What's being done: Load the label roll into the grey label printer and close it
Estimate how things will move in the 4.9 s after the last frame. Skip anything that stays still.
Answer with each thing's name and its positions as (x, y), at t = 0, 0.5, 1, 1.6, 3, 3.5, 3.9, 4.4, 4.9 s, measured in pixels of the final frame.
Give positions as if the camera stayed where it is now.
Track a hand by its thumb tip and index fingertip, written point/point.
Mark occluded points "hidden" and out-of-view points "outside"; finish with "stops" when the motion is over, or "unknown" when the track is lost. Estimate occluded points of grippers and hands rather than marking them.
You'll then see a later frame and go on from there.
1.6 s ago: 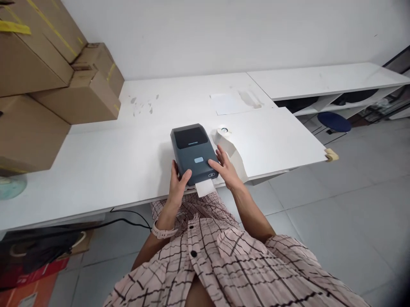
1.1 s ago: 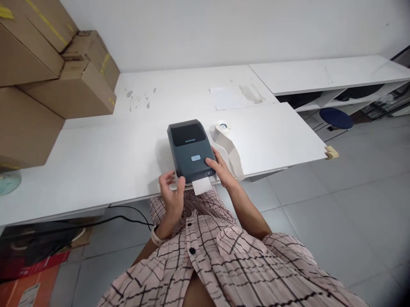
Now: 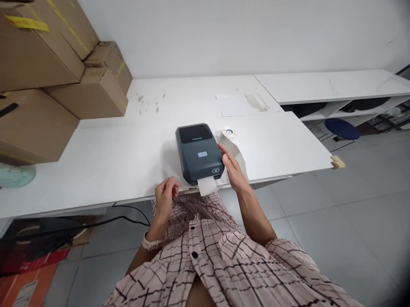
grey label printer: (199, 153) (195, 140) (194, 135) (193, 135) (195, 135) (195, 132) stops
small narrow label roll: (207, 186) (207, 186) (195, 155) (275, 152) (249, 149) stops
large wide label roll: (229, 136) (229, 136) (229, 136) (229, 136) hidden (195, 148) stops
left hand: (174, 178)/(179, 189) (188, 154)/(178, 146) (185, 156)/(179, 143) stops
right hand: (222, 154)/(217, 143) (215, 116)/(220, 97) (196, 150)/(191, 150) (267, 158)/(263, 146) unknown

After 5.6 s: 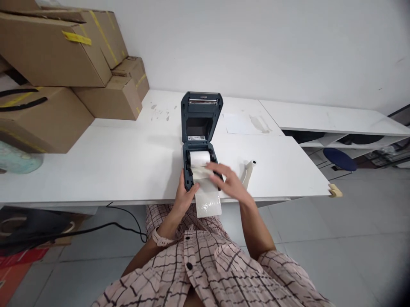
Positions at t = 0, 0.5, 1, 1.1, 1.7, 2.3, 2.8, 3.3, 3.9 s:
grey label printer: (201, 142) (202, 145) (202, 162) (202, 163) (202, 163) (203, 163) (203, 164) (204, 158) (201, 143)
large wide label roll: (200, 159) (208, 203) (208, 203) (208, 203) (208, 203) (208, 203) (208, 203) (208, 203) (199, 157)
left hand: (199, 179)/(184, 165) (199, 182)/(183, 167) (192, 170)/(180, 160) (193, 171)/(187, 162) (188, 189)/(186, 189) (192, 197)/(190, 207) (187, 181)/(182, 168) (183, 159)/(179, 148) (187, 165)/(185, 153)
right hand: (208, 174)/(204, 162) (231, 102)/(216, 96) unknown

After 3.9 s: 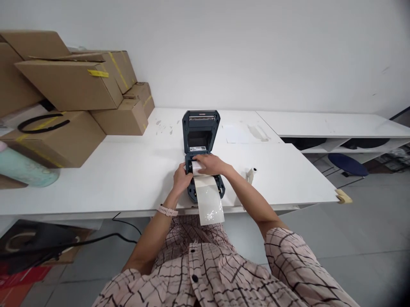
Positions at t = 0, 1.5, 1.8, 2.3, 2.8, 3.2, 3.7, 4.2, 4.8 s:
grey label printer: (202, 153) (201, 156) (203, 156) (203, 154) (202, 154) (203, 153) (203, 152) (204, 166) (204, 172)
small narrow label roll: (252, 173) (251, 173) (249, 160) (201, 175) stops
large wide label roll: (201, 166) (231, 158) stops
left hand: (190, 175)/(188, 164) (191, 174)/(187, 163) (191, 175)/(187, 164) (192, 175)/(187, 163) (196, 172)/(189, 162) (197, 171)/(189, 162) (202, 189)/(189, 177) (188, 185)/(184, 176) (202, 183)/(191, 171)
right hand: (199, 169)/(192, 158) (251, 176)/(250, 169) (246, 166)/(236, 157) (200, 175)/(195, 173) (203, 181)/(196, 179) (206, 193)/(198, 186) (222, 159)/(219, 149) (233, 141)/(219, 136) (216, 180)/(219, 169)

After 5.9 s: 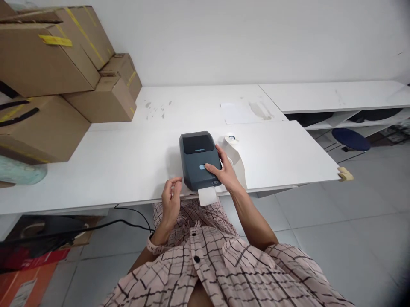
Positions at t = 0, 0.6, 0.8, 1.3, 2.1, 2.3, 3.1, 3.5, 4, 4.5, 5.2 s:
grey label printer: (200, 159) (199, 145) (196, 139) (198, 138) (196, 140) (197, 141) (198, 140) stops
small narrow label roll: (207, 196) (207, 196) (207, 196) (196, 164) (252, 157) (248, 158) stops
large wide label roll: (231, 142) (231, 142) (231, 142) (231, 142) (231, 142) (231, 142) (207, 150) (193, 154) (191, 156) (192, 155) (194, 154)
left hand: (180, 182)/(183, 181) (188, 156)/(179, 143) (191, 158)/(181, 145) (186, 163)/(182, 144) stops
right hand: (208, 164)/(215, 145) (218, 120)/(221, 104) (202, 110)/(214, 91) (195, 162)/(190, 160) (252, 159)/(251, 151) (257, 154)/(255, 138) unknown

